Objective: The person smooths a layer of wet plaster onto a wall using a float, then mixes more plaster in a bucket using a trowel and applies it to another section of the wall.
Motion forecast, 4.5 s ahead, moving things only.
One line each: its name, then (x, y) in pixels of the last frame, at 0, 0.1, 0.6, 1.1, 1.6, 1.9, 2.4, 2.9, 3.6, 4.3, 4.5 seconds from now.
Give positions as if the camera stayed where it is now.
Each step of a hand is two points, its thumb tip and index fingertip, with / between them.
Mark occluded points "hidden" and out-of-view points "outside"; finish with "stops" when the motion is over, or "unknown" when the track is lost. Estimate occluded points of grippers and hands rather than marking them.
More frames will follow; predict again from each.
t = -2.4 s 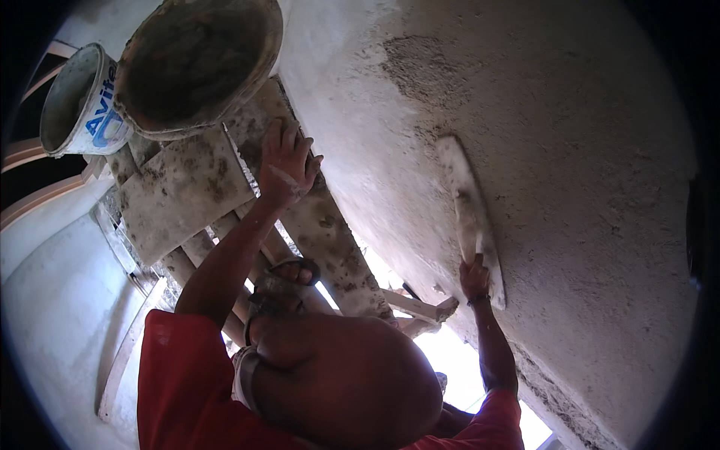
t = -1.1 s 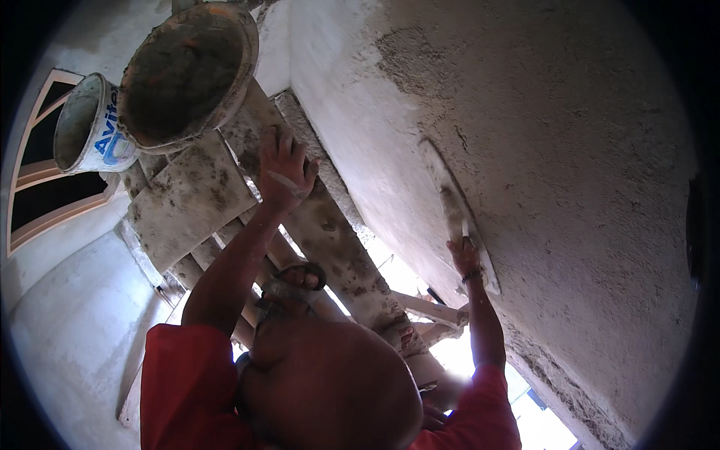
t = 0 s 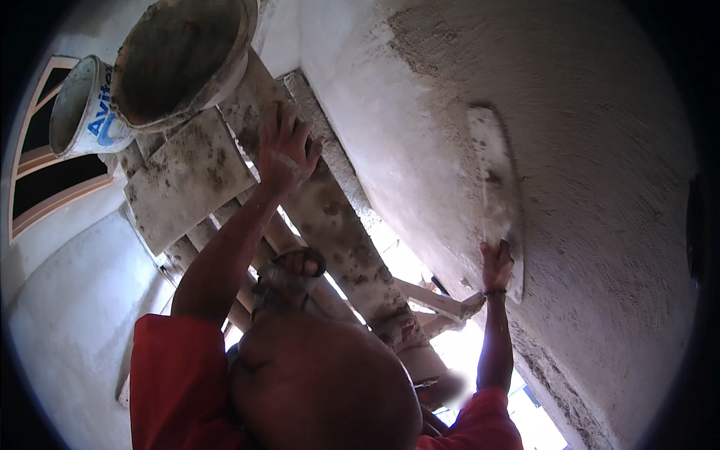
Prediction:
long plastering float: (497, 197) (505, 206) (522, 190) (471, 201) (515, 193) (457, 180) (433, 99) (463, 159) (460, 96) (476, 80) (456, 126)
right hand: (482, 245)/(497, 239) (486, 252)/(498, 250) (496, 242)/(510, 242) (462, 234)/(474, 231) (492, 241)/(507, 241) (445, 210)/(460, 208) (419, 124)/(436, 128) (449, 191)/(462, 190) (447, 131)/(461, 136) (456, 128)/(481, 124) (442, 159)/(458, 160)

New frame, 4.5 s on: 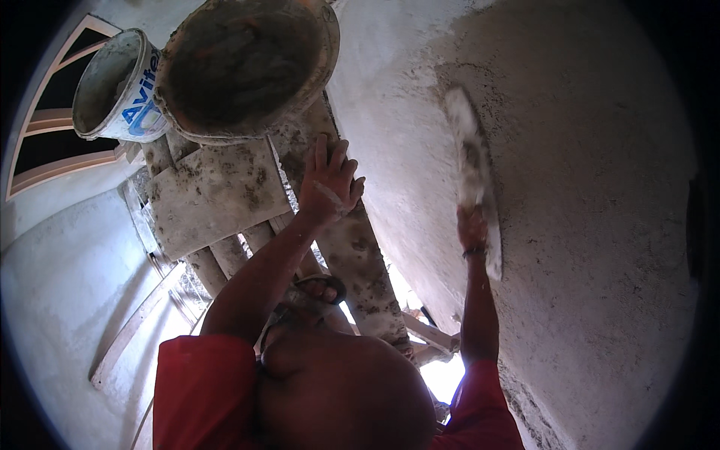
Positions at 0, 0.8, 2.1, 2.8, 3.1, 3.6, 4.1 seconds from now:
long plastering float: (475, 178) (456, 131) (462, 160) (472, 156) (515, 98) (478, 208) (507, 153)
right hand: (458, 207)/(471, 209) (441, 158)/(453, 164) (443, 187)/(458, 186) (457, 186)/(468, 189) (496, 133)/(495, 142) (464, 241)/(473, 240) (482, 198)/(498, 200)

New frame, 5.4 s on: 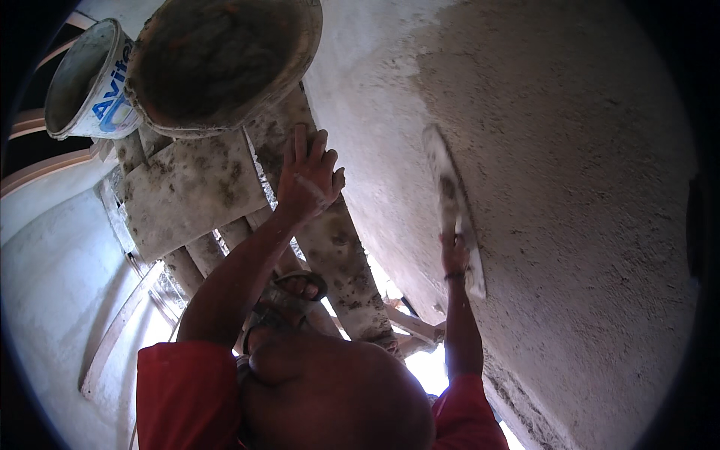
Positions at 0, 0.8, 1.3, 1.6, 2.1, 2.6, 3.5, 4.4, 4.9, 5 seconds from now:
long plastering float: (453, 206) (478, 210) (454, 183) (453, 142) (455, 126) (476, 131) (497, 115) (479, 159) (499, 159) (485, 137)
left hand: (340, 170)/(329, 156) (389, 209)/(383, 182) (447, 174)/(427, 170) (444, 124)/(430, 118) (449, 109)/(435, 103) (470, 114)/(453, 102) (492, 98)/(471, 74) (480, 182)/(455, 152) (498, 186)/(472, 158) (488, 163)/(460, 131)
right hand: (441, 234)/(452, 235) (463, 245)/(475, 244) (446, 224)/(453, 208) (440, 284)/(452, 261) (436, 289)/(447, 263) (433, 291)/(446, 267) (427, 287)/(438, 259) (414, 292)/(422, 266) (412, 299)/(420, 274) (414, 304)/(422, 279)

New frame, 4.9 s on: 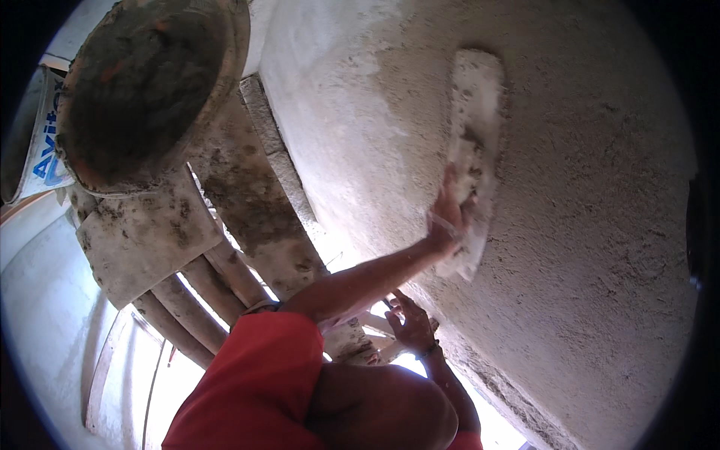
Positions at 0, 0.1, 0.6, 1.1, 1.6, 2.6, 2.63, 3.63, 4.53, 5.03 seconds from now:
long plastering float: (474, 163) (458, 141) (411, 187) (455, 181) (512, 197) (440, 256) (441, 254) (450, 272) (431, 307) (431, 238)
left hand: (473, 194)/(444, 163) (461, 169)/(428, 135) (413, 192)/(390, 176) (457, 207)/(433, 177) (499, 242)/(483, 201) (324, 172)/(313, 142) (322, 171)/(312, 142) (317, 164)/(309, 141) (316, 164)/(309, 146) (315, 171)/(306, 150)
right hand: (388, 314)/(394, 288) (390, 318)/(397, 292) (394, 319)/(402, 296) (446, 274)/(461, 255) (457, 250)/(477, 232) (431, 284)/(443, 283) (433, 283)/(444, 281) (442, 296)/(455, 293) (422, 317)/(430, 314) (420, 265)/(433, 263)

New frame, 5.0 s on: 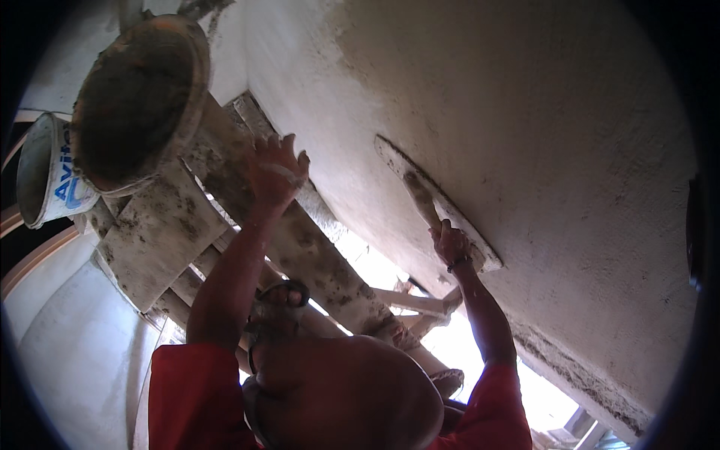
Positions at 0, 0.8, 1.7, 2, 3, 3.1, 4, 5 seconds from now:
long plastering float: (435, 202) (390, 85) outside (445, 30) (431, 83) (419, 111) (416, 30) (650, 146)
right hand: (430, 230)/(444, 227) (383, 118)/(401, 116) (447, 40)/(461, 47) (424, 79)/(445, 75) (418, 138)/(438, 130) (413, 161)/(429, 155) (400, 81)/(421, 77) (620, 246)/(626, 228)

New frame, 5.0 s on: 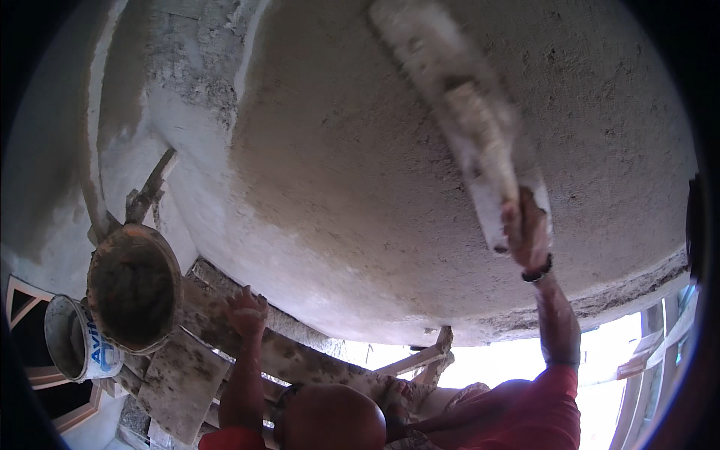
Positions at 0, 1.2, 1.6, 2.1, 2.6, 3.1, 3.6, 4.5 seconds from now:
long plastering float: (475, 118) (650, 163) (639, 243) hidden (662, 202) (539, 151) (593, 110) (485, 123)
right hand: (501, 207)/(504, 189) (643, 232)/(642, 226) (632, 280)/(625, 274) unknown

